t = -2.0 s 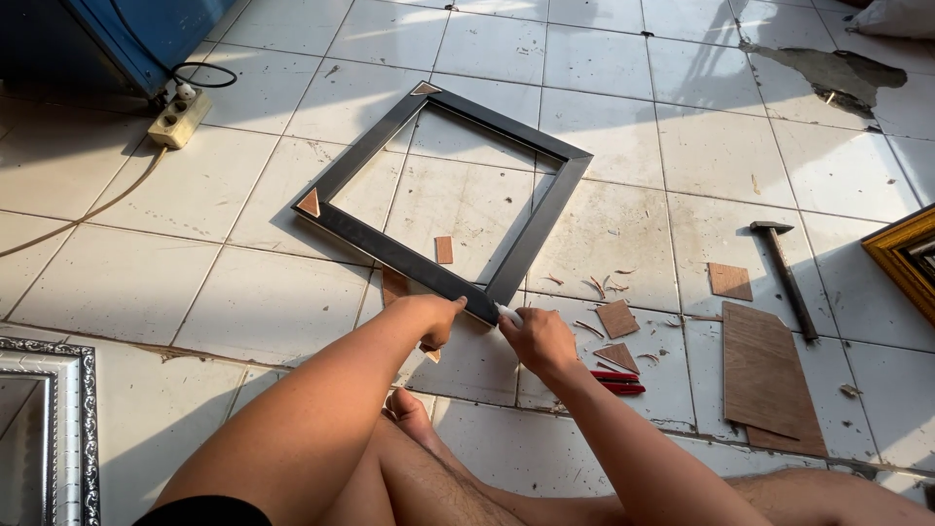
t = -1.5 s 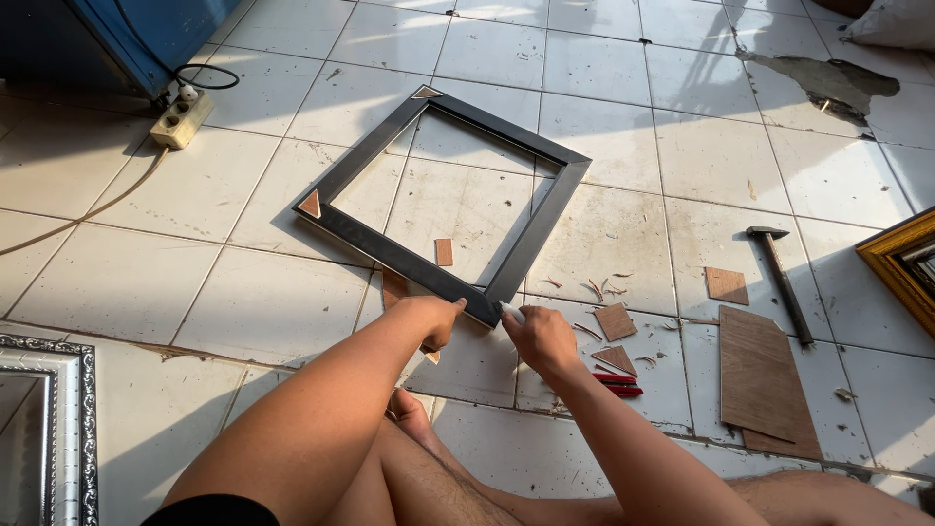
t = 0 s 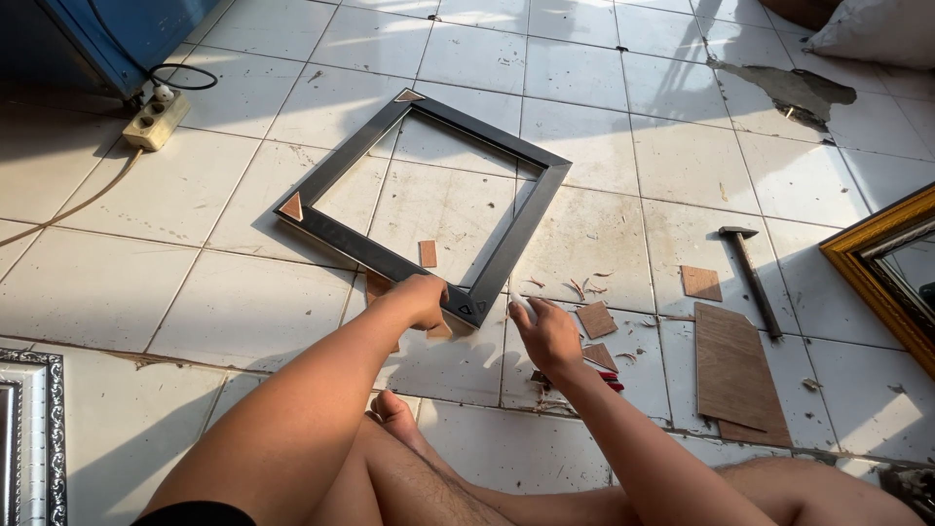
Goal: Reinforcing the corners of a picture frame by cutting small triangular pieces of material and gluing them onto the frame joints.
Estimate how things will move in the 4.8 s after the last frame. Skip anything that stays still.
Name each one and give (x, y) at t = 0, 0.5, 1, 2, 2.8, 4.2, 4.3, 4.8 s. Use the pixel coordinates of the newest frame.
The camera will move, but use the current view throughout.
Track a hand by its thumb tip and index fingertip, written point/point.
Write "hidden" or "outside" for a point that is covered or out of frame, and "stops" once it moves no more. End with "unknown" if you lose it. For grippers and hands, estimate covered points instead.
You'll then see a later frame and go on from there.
small white glue bottle: (523, 305) (663, 348) (653, 341) stops
small plywood triangle: (438, 330) (473, 309) (479, 301) (473, 305) stops
left hand: (434, 321)/(442, 304) (456, 303)/(462, 296) (461, 299)/(472, 288) (450, 298)/(461, 287) (439, 324)/(441, 292) (430, 348)/(457, 309) stops
right hand: (517, 306)/(522, 314) (655, 352)/(666, 350) (660, 360)/(684, 357) (477, 320)/(487, 292) (476, 321)/(491, 283) (476, 341)/(477, 308) stops

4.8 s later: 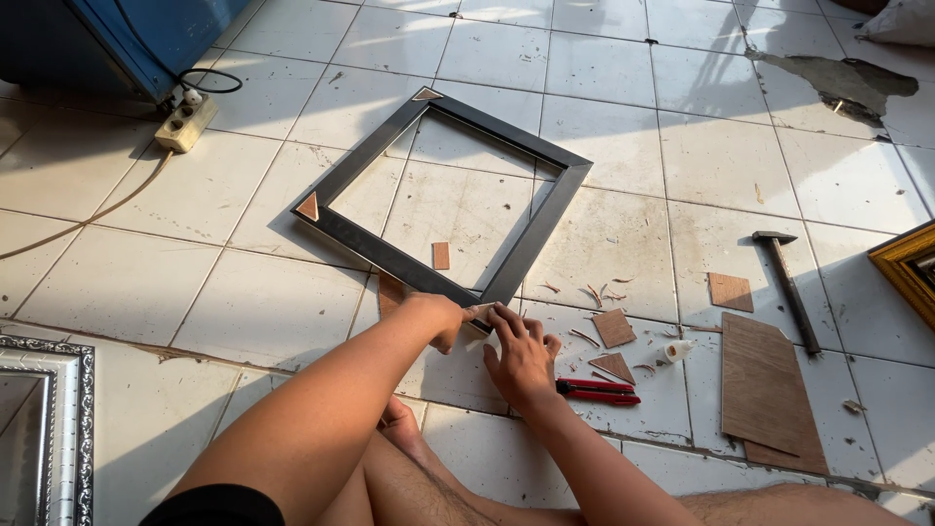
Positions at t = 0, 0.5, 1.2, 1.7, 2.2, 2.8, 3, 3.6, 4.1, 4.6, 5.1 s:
black picture frame: (447, 200) (447, 200) (456, 210) (459, 208) (460, 183) (524, 191) (514, 172) (512, 197) (483, 205) (485, 216) (485, 216)
small plywood triangle: (482, 313) (480, 313) (521, 317) (504, 325) (480, 331) (387, 282) (380, 255) (365, 193) (337, 188) (349, 200) (349, 200)
left hand: (446, 351)/(471, 315) (433, 303)/(456, 282) (471, 318)/(479, 291) (489, 327)/(484, 293) (535, 300)/(526, 267) (448, 312)/(476, 275) (417, 272)/(447, 242) (446, 262)/(453, 229) (489, 277)/(494, 248) (459, 406)/(479, 350) (497, 408)/(522, 368)
right hand: (487, 349)/(488, 315) (512, 325)/(515, 318) (499, 312)/(505, 321) (515, 308)/(512, 313) (500, 323)/(485, 315) (696, 276)/(662, 265) (648, 280)/(625, 264) (533, 308)/(548, 295) (501, 326)/(510, 326) (613, 396)/(611, 384) (668, 401)/(667, 383)

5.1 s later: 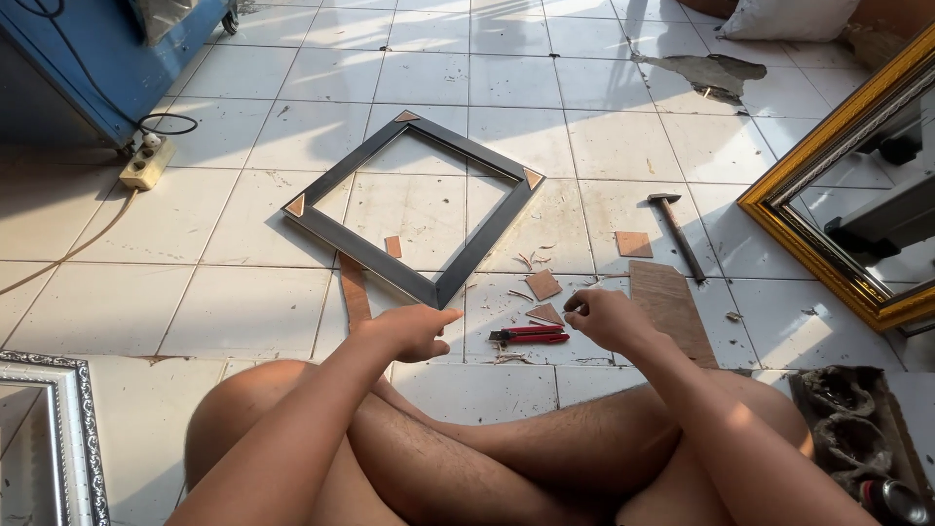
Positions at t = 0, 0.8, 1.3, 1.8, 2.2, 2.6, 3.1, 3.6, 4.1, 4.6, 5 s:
small plywood triangle: (545, 314) (536, 314) (501, 289) (474, 310) (484, 320) stops
red utility knife: (530, 335) (530, 335) (530, 335) (524, 317) (517, 324) (516, 328) (516, 330) (513, 330) stops
left hand: (439, 349)/(457, 317) (500, 319)/(497, 313) (495, 297)/(505, 311) (475, 307)/(475, 326) (479, 314)/(476, 329) (484, 319)/(488, 330) (483, 320)/(490, 331) stops
right hand: (573, 318)/(574, 307) (545, 320)/(549, 308) (508, 292)/(516, 299) (530, 329)/(535, 323) (515, 331)/(521, 329) (514, 330)/(526, 342) (515, 331)/(527, 348) (512, 329)/(525, 347) stops

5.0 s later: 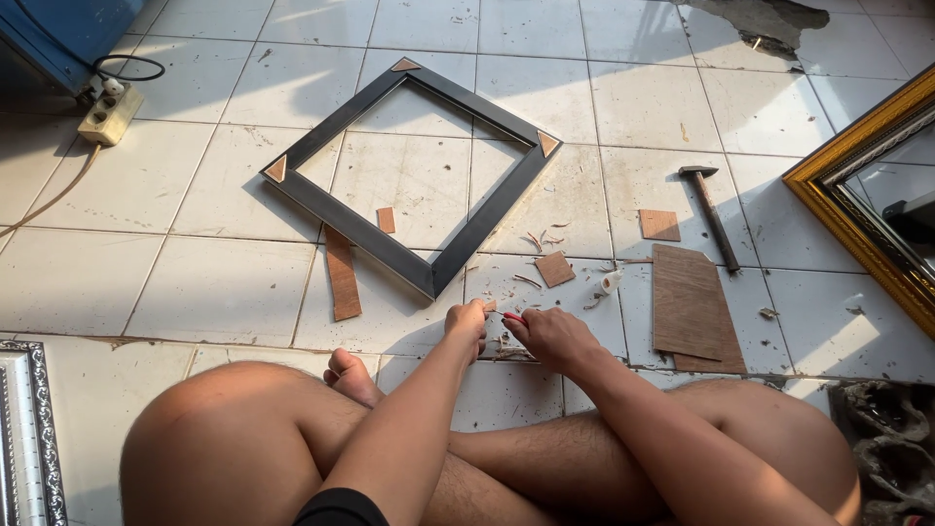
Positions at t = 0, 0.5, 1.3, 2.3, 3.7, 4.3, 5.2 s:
small plywood triangle: (489, 307) (486, 307) (493, 310) (493, 310) (494, 296) (494, 291) (501, 292)
red utility knife: (513, 317) (510, 316) (516, 315) (514, 317) (514, 296) (520, 299) (530, 291)
left hand: (479, 309)/(486, 318) (480, 311)/(482, 318) (481, 312)/(487, 322) (483, 314)/(489, 324) (483, 306)/(484, 308) (484, 302)/(483, 306) (494, 288)/(497, 293)
right hand: (510, 317)/(527, 337) (505, 313)/(525, 332) (511, 313)/(533, 334) (511, 315)/(531, 335) (517, 301)/(525, 311) (517, 304)/(529, 323) (512, 291)/(518, 309)

